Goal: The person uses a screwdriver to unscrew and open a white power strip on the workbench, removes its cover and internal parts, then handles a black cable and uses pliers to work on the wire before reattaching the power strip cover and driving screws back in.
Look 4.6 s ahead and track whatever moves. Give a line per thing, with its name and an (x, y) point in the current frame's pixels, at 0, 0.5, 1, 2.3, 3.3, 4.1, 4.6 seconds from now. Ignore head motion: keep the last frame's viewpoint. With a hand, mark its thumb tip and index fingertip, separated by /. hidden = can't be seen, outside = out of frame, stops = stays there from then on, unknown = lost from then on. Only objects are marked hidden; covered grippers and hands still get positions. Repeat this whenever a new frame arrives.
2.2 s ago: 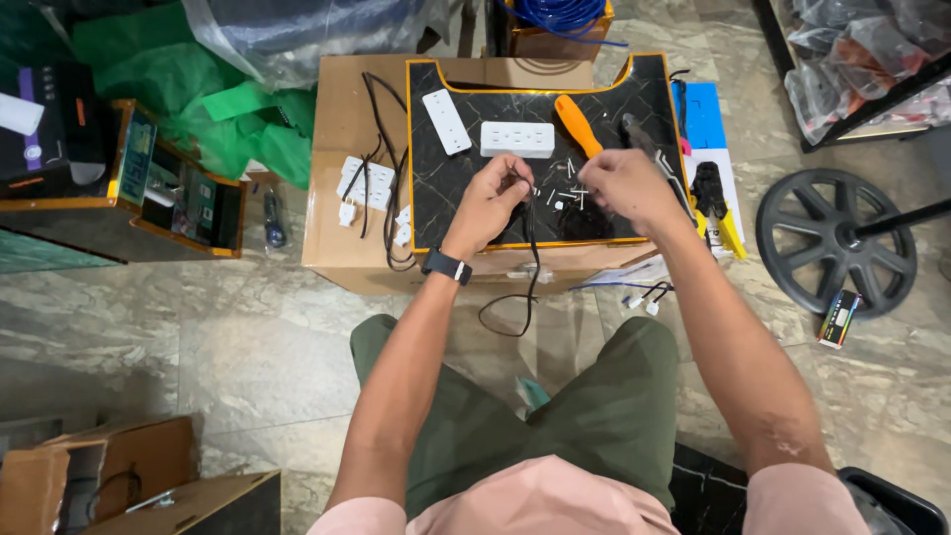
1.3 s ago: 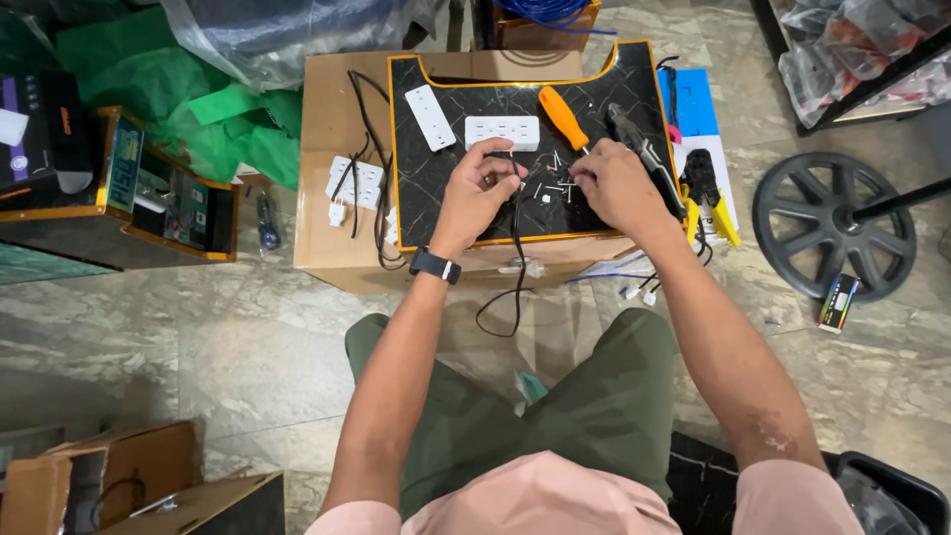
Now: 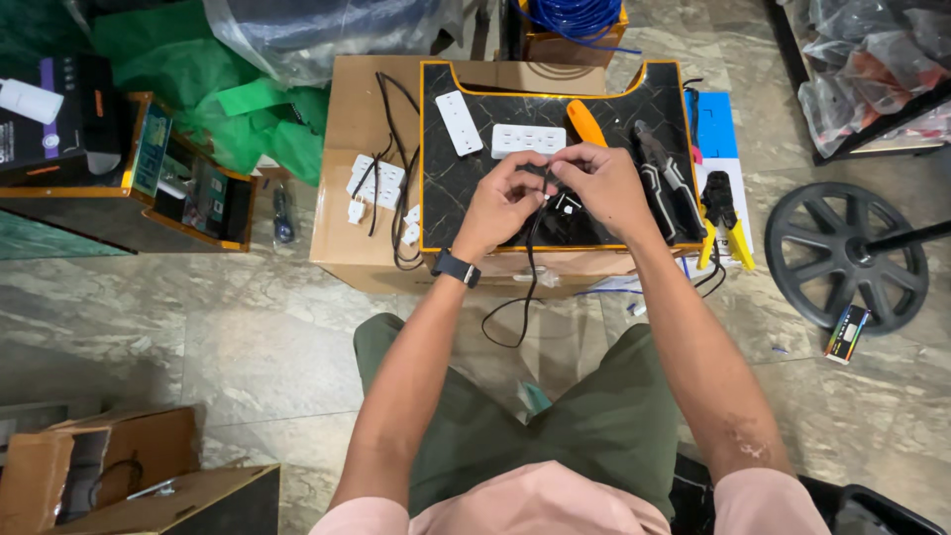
left hand: (539, 196)/(545, 162) (544, 194)/(546, 167) (542, 199)/(542, 172) (546, 198)/(548, 182) (550, 201)/(543, 184) (551, 198)/(548, 181) (549, 197)/(553, 183)
right hand: (556, 167)/(551, 162) (560, 167)/(557, 171) (554, 173)/(551, 180) (566, 180)/(564, 171) (559, 191)/(560, 178) (566, 197)/(567, 191) (568, 197)/(557, 191)

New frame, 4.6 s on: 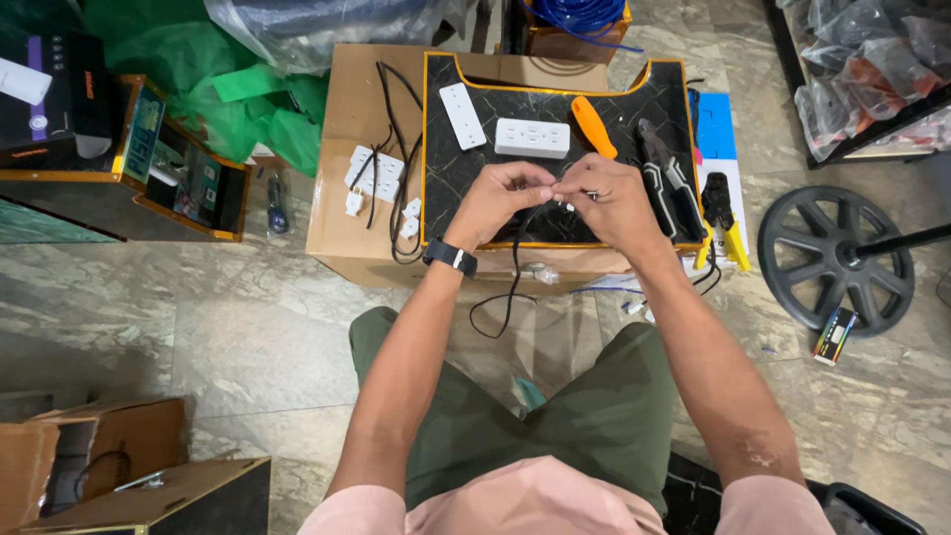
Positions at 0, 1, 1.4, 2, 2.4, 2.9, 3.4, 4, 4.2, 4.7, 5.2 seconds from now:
left hand: (549, 194)/(553, 180) (540, 194)/(542, 182) (546, 192)/(551, 193) (550, 199)/(550, 197) (549, 196)/(549, 197) (546, 196)/(548, 198) (552, 200)/(550, 197) (548, 198)/(546, 196) (546, 201)/(544, 198) (528, 174)/(533, 177) (511, 192)/(506, 171)
right hand: (569, 195)/(558, 188) (553, 201)/(552, 189) (558, 195)/(558, 186) (563, 194)/(572, 201) (567, 203)/(567, 193) (563, 207)/(557, 191) (563, 195)/(563, 204) (558, 203)/(561, 198) (558, 193)/(557, 206) (563, 208)/(568, 186) (533, 192)/(534, 195)

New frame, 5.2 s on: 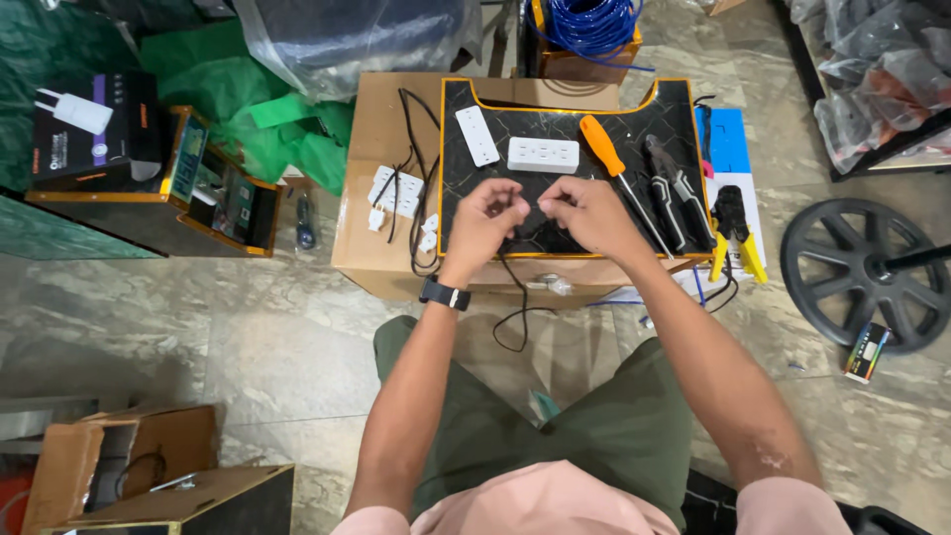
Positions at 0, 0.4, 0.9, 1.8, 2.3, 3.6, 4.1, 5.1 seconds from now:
black cable: (523, 293) (499, 290) (508, 292) (494, 293) (475, 290) (491, 289) (479, 290) (479, 286)
white power strip body: (544, 155) (544, 155) (532, 200) (527, 207) (523, 210) (526, 209) (525, 207) (521, 202)
left hand: (525, 208)/(520, 188) (503, 194)/(494, 186) (495, 189)/(483, 186) (497, 198)/(491, 185) (508, 217)/(493, 190) (513, 207)/(494, 189) (508, 202)/(494, 186) (505, 198)/(503, 168)
right hand: (546, 208)/(548, 210) (555, 174)/(547, 152) (548, 170)/(546, 184) (549, 223)/(544, 191) (524, 233)/(527, 210) (528, 223)/(527, 215) (525, 226)/(526, 210) (524, 224)/(517, 206)

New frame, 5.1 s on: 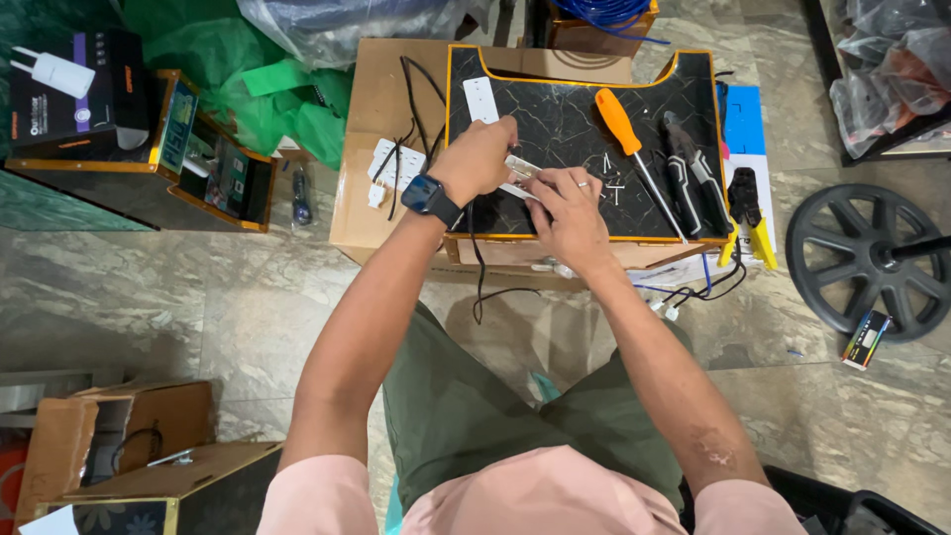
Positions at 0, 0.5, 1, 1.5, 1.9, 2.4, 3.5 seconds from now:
black cable: (481, 266) (486, 268) (467, 267) (462, 273) (457, 270) (458, 275) (464, 281)
white power strip body: (528, 180) (529, 184) (533, 186) (531, 185) (532, 183) (541, 182) (555, 175)
orange-handled screwdriver: (633, 147) (633, 147) (633, 147) (633, 147) (633, 147) (633, 147) (588, 103)
left hand: (510, 176)/(509, 144) (500, 201)/(496, 170) (491, 190)/(503, 182) (490, 191)/(509, 183) (494, 204)/(505, 195) (515, 200)/(519, 189) (530, 195)/(532, 186)
right hand: (530, 204)/(524, 184) (537, 204)/(529, 195) (541, 205)/(530, 196) (541, 205)/(529, 194) (542, 205)/(529, 195) (587, 162)/(583, 145) (592, 95)/(610, 51)

